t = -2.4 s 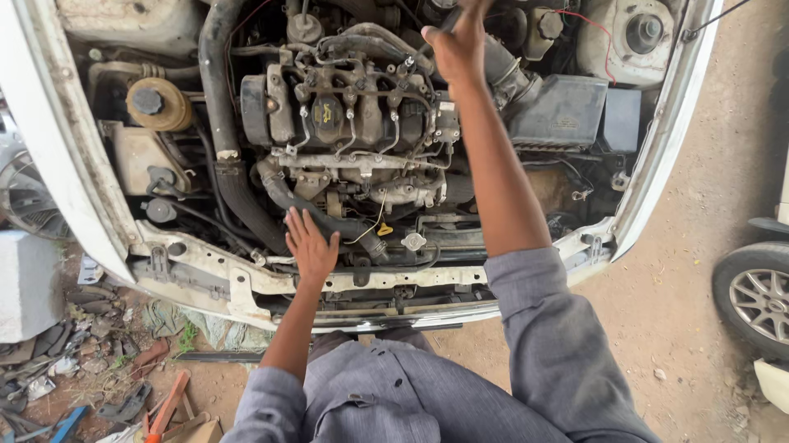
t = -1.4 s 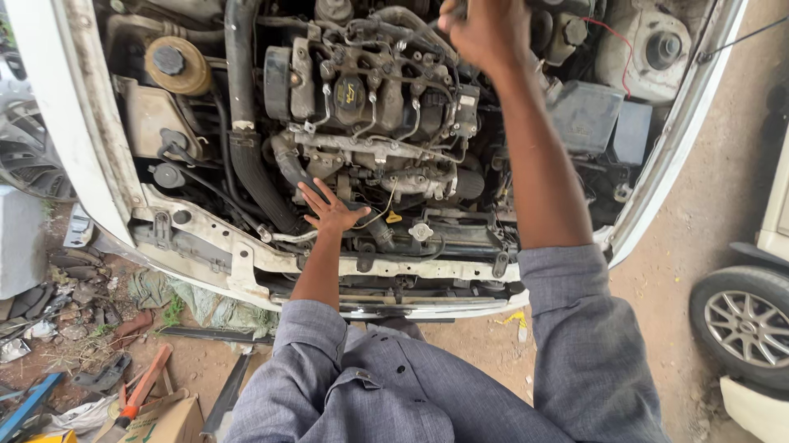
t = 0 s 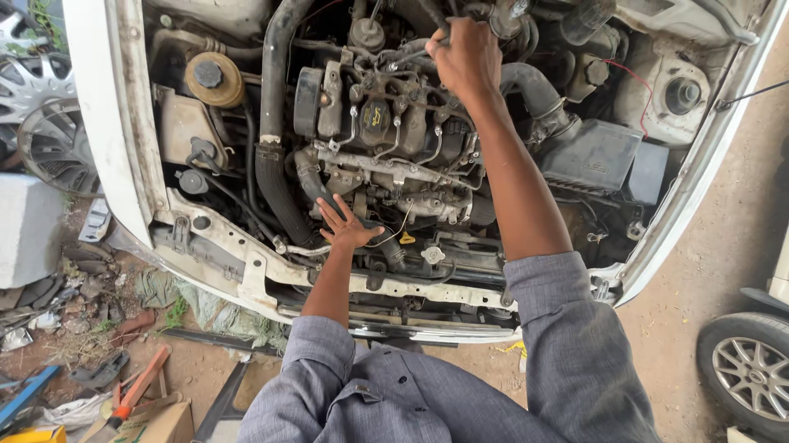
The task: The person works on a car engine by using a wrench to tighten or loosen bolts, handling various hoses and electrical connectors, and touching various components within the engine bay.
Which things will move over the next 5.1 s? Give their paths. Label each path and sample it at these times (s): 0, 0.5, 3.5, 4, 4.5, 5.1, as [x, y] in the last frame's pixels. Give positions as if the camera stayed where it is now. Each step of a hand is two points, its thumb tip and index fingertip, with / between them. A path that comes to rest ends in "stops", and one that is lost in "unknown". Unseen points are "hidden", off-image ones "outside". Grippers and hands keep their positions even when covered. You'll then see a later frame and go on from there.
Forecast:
T-handle socket wrench: [430, 39] [408, 15] [416, 49] [418, 55] [430, 73] [453, 289]
right hand: [428, 44]/[433, 46] [407, 14]/[417, 12] [433, 2]/[437, 11] outside/[434, 12] [472, 41]/[476, 67] [464, 313]/[464, 326]

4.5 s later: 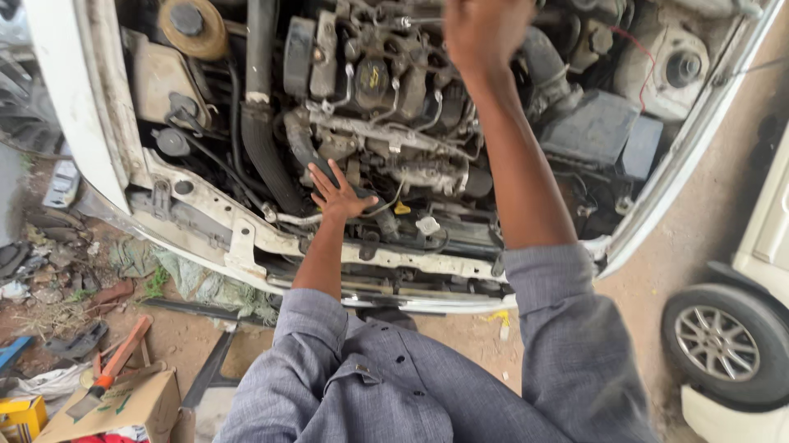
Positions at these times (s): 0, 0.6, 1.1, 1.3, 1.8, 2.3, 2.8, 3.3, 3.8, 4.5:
T-handle socket wrench: [432, 22] [446, 257] [517, 183] [518, 177] [514, 175] [515, 174] [515, 153] [515, 134] [514, 155] [507, 155]
right hand: outside/[482, 17] [457, 281]/[456, 294] [533, 195]/[531, 224] [538, 177]/[541, 206] [538, 174]/[544, 204] [540, 171]/[545, 201] unknown

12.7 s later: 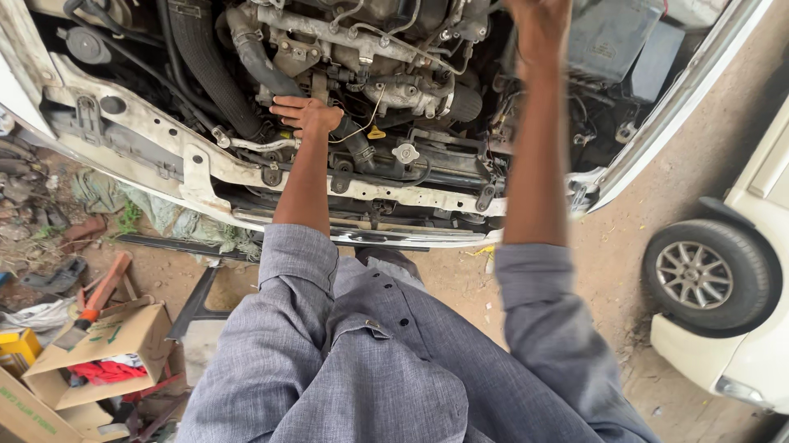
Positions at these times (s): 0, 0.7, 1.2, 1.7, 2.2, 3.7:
T-handle socket wrench: hidden [508, 16] [431, 28] [447, 1] [447, 1] outside
left hand: [339, 111]/[273, 100] [337, 109]/[273, 96] [337, 111]/[271, 100] [334, 111]/[271, 105] [331, 117]/[268, 106] outside

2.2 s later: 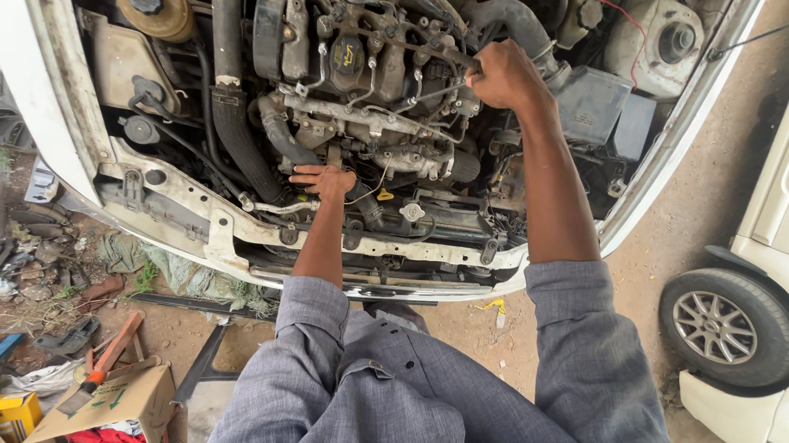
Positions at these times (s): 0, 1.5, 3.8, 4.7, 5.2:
T-handle socket wrench: [454, 85] [433, 76] [444, 89] [449, 81] [449, 68]
left hand: [350, 177]/[294, 169] [457, 34]/[453, 27] [464, 109]/[447, 103] [343, 172]/[291, 160] [346, 170]/[291, 159]
right hand: [470, 75]/[483, 85] [443, 63]/[441, 78] unknown

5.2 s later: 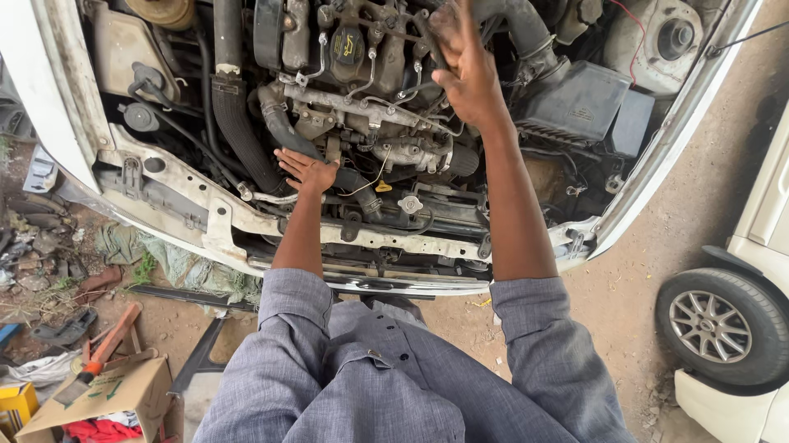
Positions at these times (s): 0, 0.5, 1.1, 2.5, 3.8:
T-handle socket wrench: [434, 52] [422, 72] [417, 77] [389, 65] [355, 77]
right hand: [440, 75]/[454, 13] [432, 71]/[434, 46] [427, 68]/[422, 51] [394, 66]/[406, 67] [348, 55]/[364, 39]

